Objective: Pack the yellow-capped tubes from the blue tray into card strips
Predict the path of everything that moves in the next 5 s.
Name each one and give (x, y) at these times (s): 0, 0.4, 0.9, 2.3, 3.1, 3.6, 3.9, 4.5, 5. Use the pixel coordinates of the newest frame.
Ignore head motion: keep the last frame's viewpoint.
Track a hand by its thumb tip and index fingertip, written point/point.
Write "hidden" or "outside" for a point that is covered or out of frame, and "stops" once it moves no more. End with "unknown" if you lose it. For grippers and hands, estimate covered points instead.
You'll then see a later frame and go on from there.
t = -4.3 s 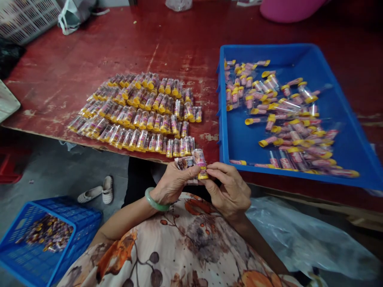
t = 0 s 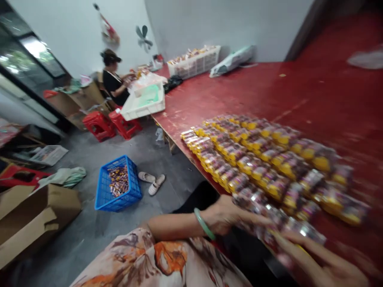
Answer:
bunch of printed packaging sleeves: (263, 211) (253, 203) (260, 211) (283, 239) (283, 240) (262, 197) (260, 119) (278, 151) (323, 236)
yellow-capped pink tube: (299, 238) (327, 275) (302, 258) (316, 259) (316, 260) (284, 207) hidden hidden hidden
left hand: (277, 227)/(268, 207) (275, 206)/(261, 201) (286, 214)/(273, 210) (333, 282)/(310, 258) (323, 272)/(310, 260) (297, 216)/(279, 211) (267, 135)/(255, 130) (300, 146)/(297, 146) (359, 252)/(340, 233)
right hand: (282, 241)/(273, 237) (323, 279)/(328, 269) (291, 260)/(320, 267) outside outside outside outside outside outside

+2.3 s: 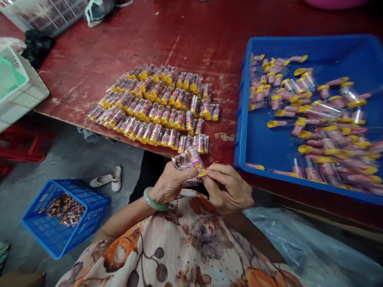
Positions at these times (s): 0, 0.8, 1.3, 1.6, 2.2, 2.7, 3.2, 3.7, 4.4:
bunch of printed packaging sleeves: (181, 163) (182, 164) (160, 143) (138, 73) (157, 98) (198, 143) (192, 148) (194, 148) (194, 151)
yellow-capped pink tube: (196, 161) (197, 162) (174, 141) hidden hidden hidden hidden hidden hidden
yellow-capped pink tube: (277, 124) (277, 124) (277, 124) (277, 124) (277, 120) (241, 168) (223, 166) (230, 171) (231, 174)
left hand: (201, 169)/(198, 162) (197, 168)/(198, 163) (178, 143)/(176, 145) (152, 86)/(141, 85) (166, 86)/(164, 87) (209, 141)/(205, 136) (200, 146)/(197, 143) (201, 144)/(198, 142) (202, 147)/(199, 143)
right hand: (207, 173)/(204, 174) (206, 172)/(204, 174) (205, 175)/(203, 177) (229, 177)/(230, 181) (287, 122)/(276, 122) (241, 148)/(241, 152) (225, 158)/(222, 160) (230, 175)/(231, 169) (231, 179)/(235, 172)

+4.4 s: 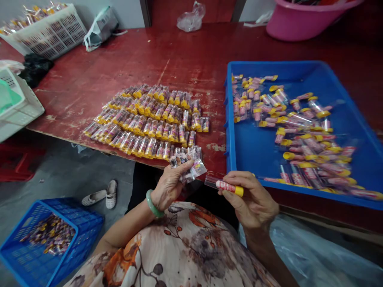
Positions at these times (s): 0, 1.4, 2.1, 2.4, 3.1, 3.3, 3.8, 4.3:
bunch of printed packaging sleeves: (189, 164) (184, 165) (190, 173) (189, 173) (189, 173) (177, 169) (148, 98) (175, 138)
yellow-capped pink tube: (224, 186) (202, 177) (204, 173) (204, 173) (203, 174) (189, 163) hidden hidden
yellow-capped pink tube: (279, 136) (279, 136) (279, 136) (279, 136) (279, 136) (279, 136) (279, 136) (261, 152)
left hand: (196, 160)/(193, 156) (197, 167)/(194, 166) (209, 180)/(205, 174) (207, 178)/(205, 174) (207, 179)/(205, 175) (192, 165)/(189, 171) (156, 106)/(150, 107) (180, 120)/(178, 127)
right hand: (225, 190)/(227, 183) (200, 189)/(206, 180) (206, 185)/(211, 179) (207, 188)/(209, 178) (208, 189)/(207, 181) (210, 189)/(211, 182) (233, 189)/(233, 189) unknown

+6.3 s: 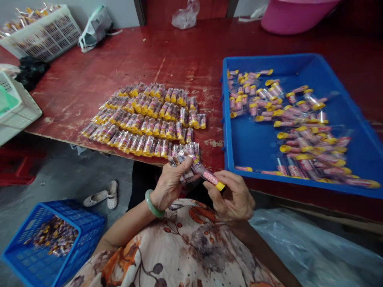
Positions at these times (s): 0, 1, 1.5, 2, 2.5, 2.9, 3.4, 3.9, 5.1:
bunch of printed packaging sleeves: (184, 163) (185, 169) (186, 170) (187, 170) (185, 169) (186, 170) (186, 171) (187, 173) (124, 95)
yellow-capped pink tube: (208, 176) (201, 169) (201, 169) (201, 168) (199, 168) (199, 169) (200, 172) (201, 175) hidden
left hand: (195, 158)/(190, 157) (206, 174)/(200, 171) (206, 174)/(200, 170) (206, 173)/(200, 169) (204, 173)/(200, 171) (203, 172)/(201, 172) (203, 176)/(205, 174) (203, 179)/(201, 181) (129, 101)/(122, 102)
right hand: (205, 181)/(217, 177) (212, 180)/(208, 178) (211, 180)/(208, 178) (211, 179)/(208, 179) (208, 180)/(207, 176) (207, 182)/(205, 173) (205, 186)/(208, 163) (206, 190)/(205, 164) (224, 187)/(221, 180)

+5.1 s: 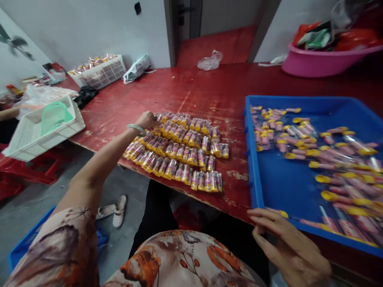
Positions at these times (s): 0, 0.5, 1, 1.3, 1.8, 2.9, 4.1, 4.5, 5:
bunch of printed packaging sleeves: (156, 120) (151, 114) (204, 184) (212, 185) (214, 197) (204, 189) (205, 197) (205, 202) (206, 202)
yellow-capped pink tube: (296, 156) (297, 152) (278, 186) (259, 222) (233, 218) (236, 217) (223, 200) (225, 201) (226, 201)
left hand: (158, 125)/(153, 125) (157, 117)/(154, 123) (206, 173)/(210, 173) (224, 185)/(218, 181) (223, 191)/(220, 193) (214, 185)/(202, 191) (224, 196)/(209, 207) (227, 200)/(214, 212) (228, 202)/(216, 212)
right hand: (253, 229)/(251, 219) (303, 154)/(294, 154) unknown

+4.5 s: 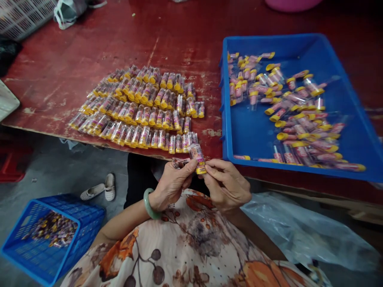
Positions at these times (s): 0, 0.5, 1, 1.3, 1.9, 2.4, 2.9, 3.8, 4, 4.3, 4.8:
bunch of printed packaging sleeves: (180, 164) (181, 164) (180, 165) (180, 164) (174, 161) (106, 73) (113, 67) (123, 59) (99, 63) (166, 125) (177, 137)
yellow-capped pink tube: (198, 159) (199, 159) (198, 159) (195, 159) (189, 157) (116, 68) hidden hidden hidden hidden hidden
yellow-capped pink tube: (253, 99) (253, 99) (253, 99) (253, 99) (253, 99) (253, 99) (253, 99) (251, 95) (243, 111) (221, 154) (196, 151)
left hand: (199, 158)/(189, 171) (200, 159)/(190, 171) (198, 159)/(191, 173) (198, 159)/(188, 172) (192, 157)/(183, 171) (125, 79)/(113, 88) (137, 72)/(131, 76) (132, 64)/(127, 71) (111, 44)/(118, 63) (174, 128)/(173, 115) (189, 138)/(185, 131)
right hand: (207, 170)/(203, 169) (207, 170)/(203, 170) (205, 171)/(202, 169) (204, 171)/(202, 168) (201, 170)/(198, 169) (200, 169)/(198, 173) (207, 166)/(204, 171) (246, 93)/(247, 91) unknown

